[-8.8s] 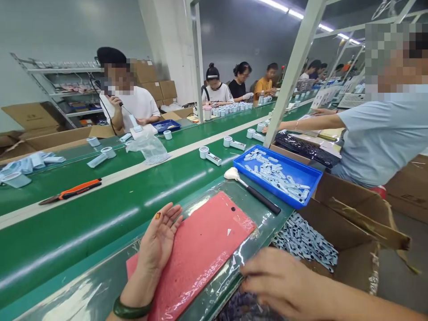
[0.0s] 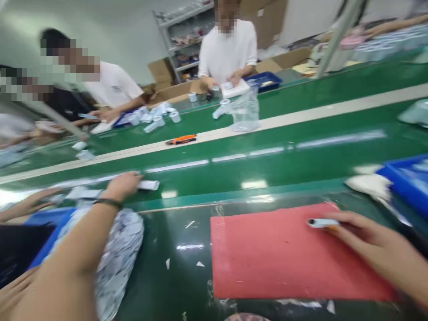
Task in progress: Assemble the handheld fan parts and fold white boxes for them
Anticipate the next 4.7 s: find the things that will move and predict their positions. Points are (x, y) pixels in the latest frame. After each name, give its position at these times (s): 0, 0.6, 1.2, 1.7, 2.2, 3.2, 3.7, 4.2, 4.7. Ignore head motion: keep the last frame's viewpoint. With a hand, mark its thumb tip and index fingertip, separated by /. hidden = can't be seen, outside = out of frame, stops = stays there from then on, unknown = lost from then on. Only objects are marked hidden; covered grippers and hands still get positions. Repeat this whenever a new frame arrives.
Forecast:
light blue handheld fan body: (146, 185) (254, 216) (264, 227) (275, 248) (267, 243) (260, 149) stops
light blue handheld fan body: hidden hidden hidden hidden hidden hidden hidden (301, 232) (289, 247)
small light blue cover with black button: (323, 223) (317, 224) (276, 228) (283, 244) (276, 242) hidden hidden hidden hidden
small light blue cover with black button: hidden hidden hidden hidden hidden hidden (298, 211) (307, 205) (286, 233)
left hand: (146, 182)/(143, 182) (239, 222)/(239, 212) (272, 231)/(274, 231) (272, 257)/(280, 247) (271, 247)/(277, 243) (177, 175)/(182, 168) unknown
right hand: (328, 227)/(314, 224) (328, 235)/(312, 224) (280, 226)/(278, 231) (279, 253)/(264, 236) (277, 247)/(261, 232) unknown

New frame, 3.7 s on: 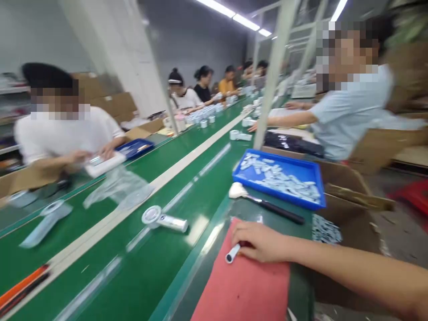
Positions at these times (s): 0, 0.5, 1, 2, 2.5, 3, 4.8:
light blue handheld fan body: hidden (243, 306) outside outside (230, 284) (150, 226) (150, 226)
small light blue cover with black button: (233, 253) (233, 242) (241, 301) outside hidden hidden hidden
right hand: (239, 254)/(233, 255) (243, 243)/(235, 242) (253, 299)/(252, 302) outside (269, 260)/(249, 244) (257, 173)/(262, 173) (232, 311)/(228, 292)

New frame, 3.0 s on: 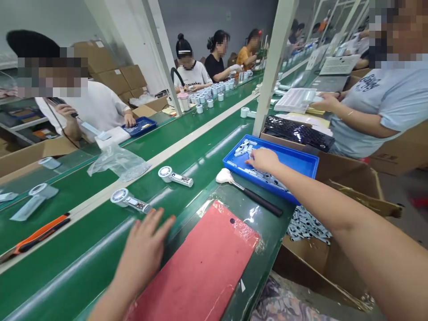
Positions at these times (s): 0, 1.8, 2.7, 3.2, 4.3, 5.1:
light blue handheld fan body: hidden hidden (186, 293) (186, 296) (197, 312) (172, 267)
small light blue cover with black button: hidden (200, 258) (197, 272) (195, 281) (200, 293) hidden
right hand: (246, 160)/(251, 161) (196, 269)/(197, 256) (204, 271)/(200, 269) (197, 276)/(191, 273) (202, 304)/(190, 289) (215, 267)/(203, 248)

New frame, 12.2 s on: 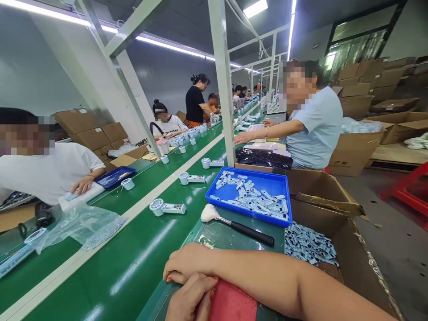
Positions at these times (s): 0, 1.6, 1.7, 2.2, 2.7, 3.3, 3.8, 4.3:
right hand: (170, 279)/(165, 285) (170, 281)/(165, 285) (170, 280)/(165, 286) (169, 280)/(165, 285) (170, 279)/(166, 286) (167, 272)/(159, 273) (199, 214)/(191, 214) (279, 201)/(270, 194)

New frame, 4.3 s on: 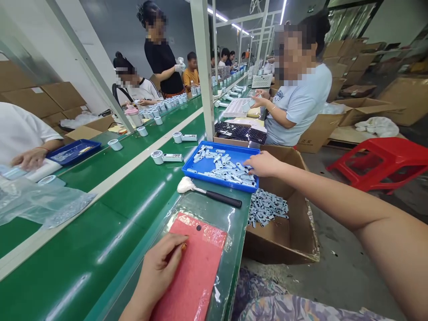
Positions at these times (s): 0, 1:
right hand: (250, 173)/(243, 167) (250, 185)/(241, 174)

